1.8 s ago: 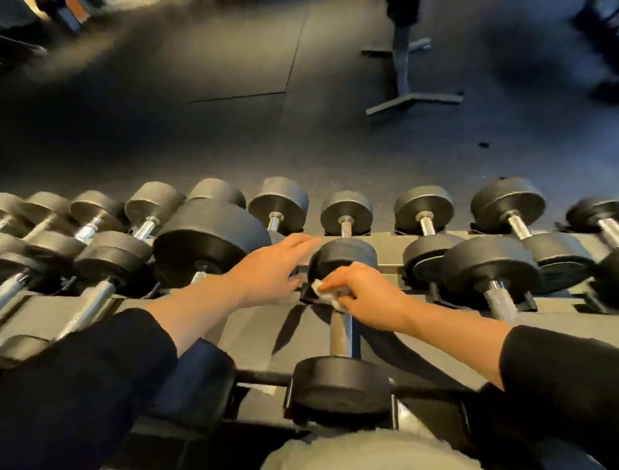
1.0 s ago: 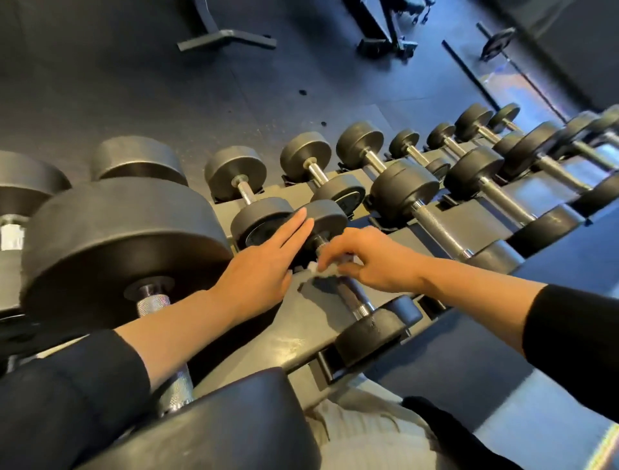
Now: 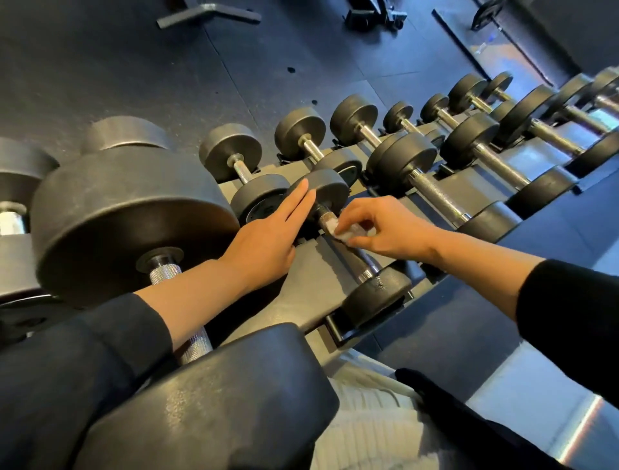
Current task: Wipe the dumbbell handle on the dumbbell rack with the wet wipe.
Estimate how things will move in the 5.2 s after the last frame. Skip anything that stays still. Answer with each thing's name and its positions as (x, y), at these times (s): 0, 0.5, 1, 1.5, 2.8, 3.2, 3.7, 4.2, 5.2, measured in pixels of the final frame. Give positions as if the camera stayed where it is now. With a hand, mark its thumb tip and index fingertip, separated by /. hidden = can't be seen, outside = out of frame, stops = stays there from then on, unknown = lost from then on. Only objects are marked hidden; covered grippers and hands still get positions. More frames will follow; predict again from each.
crumpled white wet wipe: (341, 231) (348, 267) (200, 261) (204, 298) (183, 310) (150, 317) (136, 296) (154, 342) (156, 349)
left hand: (293, 246)/(310, 188) (250, 250)/(281, 209) (133, 288)/(111, 228) (92, 308)/(70, 267) (101, 282)/(68, 226) (73, 295)/(35, 218) (80, 317)/(50, 231) (85, 323)/(55, 245) (44, 320)/(26, 251)
right hand: (346, 240)/(334, 231) (347, 260)/(344, 268) (207, 260)/(182, 247) (199, 309)/(195, 294) (185, 313)/(158, 308) (181, 311)/(140, 318) (139, 303)/(112, 290) (164, 346)/(153, 336) (142, 359)/(141, 362)

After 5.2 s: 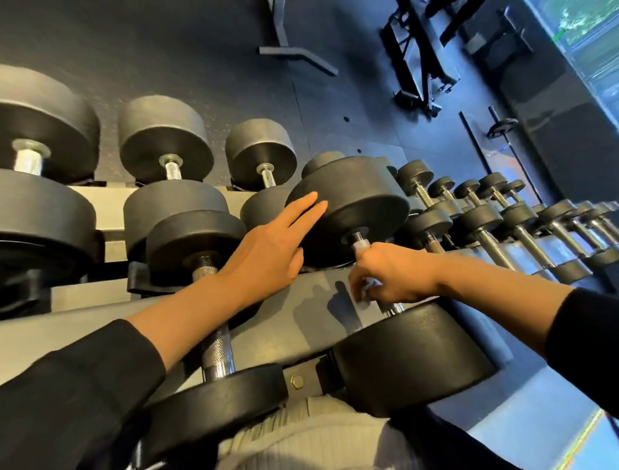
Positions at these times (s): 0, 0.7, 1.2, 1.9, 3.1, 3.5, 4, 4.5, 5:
crumpled white wet wipe: (368, 290) (249, 277) (229, 273) (230, 282) (220, 320) (231, 281) (238, 316) (255, 307) (237, 308)
left hand: (299, 249)/(324, 202) (179, 289)/(167, 226) (181, 321)/(165, 275) (177, 318)/(166, 281) (179, 317)/(184, 282) (175, 320)/(185, 284) (178, 318)/(184, 284) stops
right hand: (358, 294)/(348, 297) (244, 276)/(230, 268) (232, 277)/(216, 254) (232, 288)/(217, 269) (219, 331)/(197, 319) (239, 280)/(226, 275) (233, 316)/(216, 294) (244, 292)/(238, 295) (229, 318)/(219, 305)

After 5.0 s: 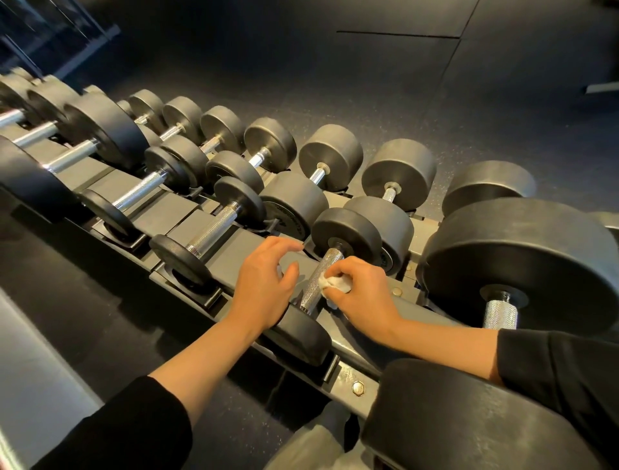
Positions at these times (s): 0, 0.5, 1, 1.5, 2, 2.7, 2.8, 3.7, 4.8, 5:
crumpled white wet wipe: (335, 285) (336, 277) (327, 272) (323, 275) (328, 287) (329, 269) (327, 271) (312, 259) (290, 287) (281, 284)
left hand: (292, 260)/(304, 245) (291, 259)/(303, 246) (289, 258)/(302, 247) (291, 258)/(303, 248) (288, 258)/(303, 249) (288, 259)/(302, 250) (291, 261)/(305, 251) (309, 240)/(333, 203) (300, 249)/(323, 212) (293, 238)/(317, 209)
right hand: (325, 287)/(324, 275) (328, 274)/(328, 266) (335, 266)/(332, 260) (329, 298)/(330, 280) (333, 286)/(331, 274) (329, 283)/(329, 276) (328, 286)/(330, 281) (313, 259)/(310, 253) (289, 283)/(294, 276) (282, 276)/(285, 272)

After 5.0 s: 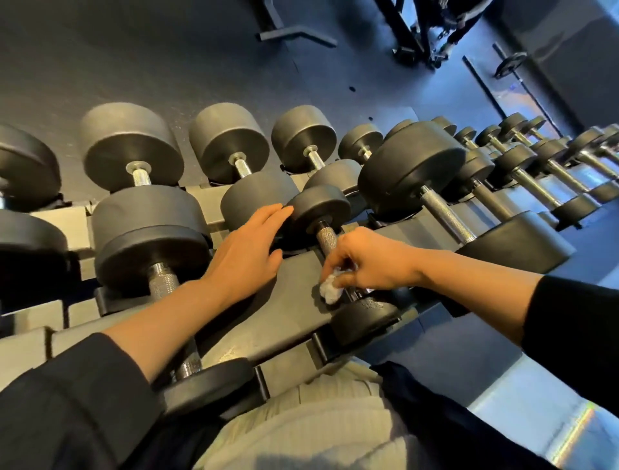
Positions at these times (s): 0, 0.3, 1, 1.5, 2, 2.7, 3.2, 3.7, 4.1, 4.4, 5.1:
crumpled white wet wipe: (332, 288) (243, 274) (191, 290) (197, 322) (196, 344) (162, 312) (138, 289) (146, 358) (135, 317) (158, 367) (82, 334)
left hand: (279, 246)/(291, 200) (196, 238)/(202, 200) (142, 324)/(97, 289) (139, 323)/(103, 282) (142, 320)/(106, 279) (153, 315)/(102, 273) (100, 303)/(96, 237) (73, 322)/(87, 240) (76, 328)/(88, 250) (93, 326)/(112, 247) outside
right hand: (329, 281)/(318, 278) (244, 266)/(231, 259) (189, 295)/(171, 275) (191, 324)/(182, 316) (187, 354)/(167, 348) (198, 330)/(152, 349) (160, 299)/(119, 294) (162, 337)/(116, 348) (143, 333)/(129, 326) (174, 370)/(160, 374) (101, 330)/(74, 337)

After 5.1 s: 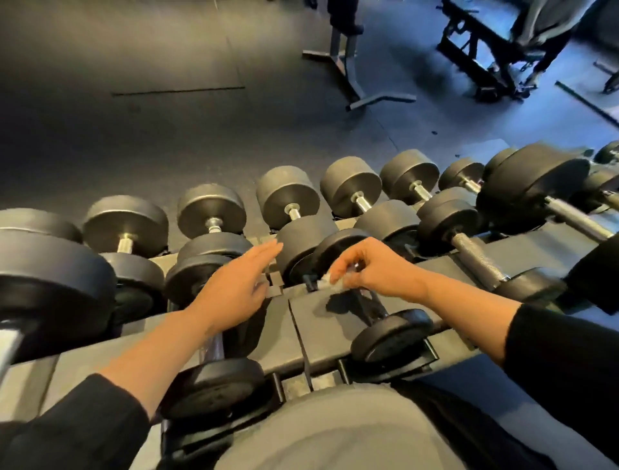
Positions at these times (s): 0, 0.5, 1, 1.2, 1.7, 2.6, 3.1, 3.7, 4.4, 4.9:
crumpled white wet wipe: (332, 283) (229, 305) (228, 321) (229, 349) (223, 315) (212, 346) (205, 309) (208, 335) (188, 311) (195, 369)
left hand: (268, 279)/(282, 236) (170, 325)/(166, 293) (151, 334)/(162, 305) (149, 336)/(162, 307) (144, 337)/(157, 311) (163, 326)/(167, 305) (196, 313)/(185, 278) (149, 305)/(191, 259) (173, 306)/(191, 253) (177, 303)/(196, 252)
right hand: (340, 282)/(329, 283) (234, 305)/(221, 295) (220, 330)/(216, 316) (225, 361)/(224, 345) (224, 316)/(214, 305) (220, 336)/(199, 340) (213, 310)/(187, 300) (218, 328)/(191, 337) (189, 322)/(183, 321) (204, 356)/(186, 366)

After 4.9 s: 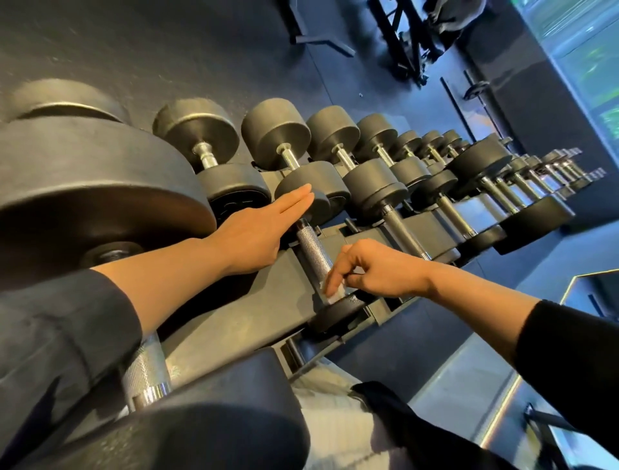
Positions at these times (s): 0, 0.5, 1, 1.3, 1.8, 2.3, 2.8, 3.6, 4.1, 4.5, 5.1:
crumpled white wet wipe: (335, 294) (304, 263) (329, 277) (298, 252) (324, 267) (315, 232) (339, 253) (317, 275) (198, 281) (155, 278) (178, 353)
left hand: (276, 236)/(310, 187) (275, 239)/(309, 189) (256, 260)/(295, 207) (242, 261)/(285, 210) (255, 267)/(300, 212) (259, 264)/(298, 210) (256, 261)/(297, 211) (225, 256)/(282, 214) (110, 258)/(126, 188) (101, 291)/(82, 223) (87, 291)/(85, 244)
right hand: (341, 282)/(323, 292) (319, 268)/(297, 270) (331, 274)/(316, 278) (306, 255)/(288, 254) (333, 274)/(328, 277) (322, 237)/(307, 222) (338, 257)/(328, 247) (317, 270)/(300, 267) (196, 276)/(175, 264) (149, 282)/(137, 268) (166, 370)/(166, 355)

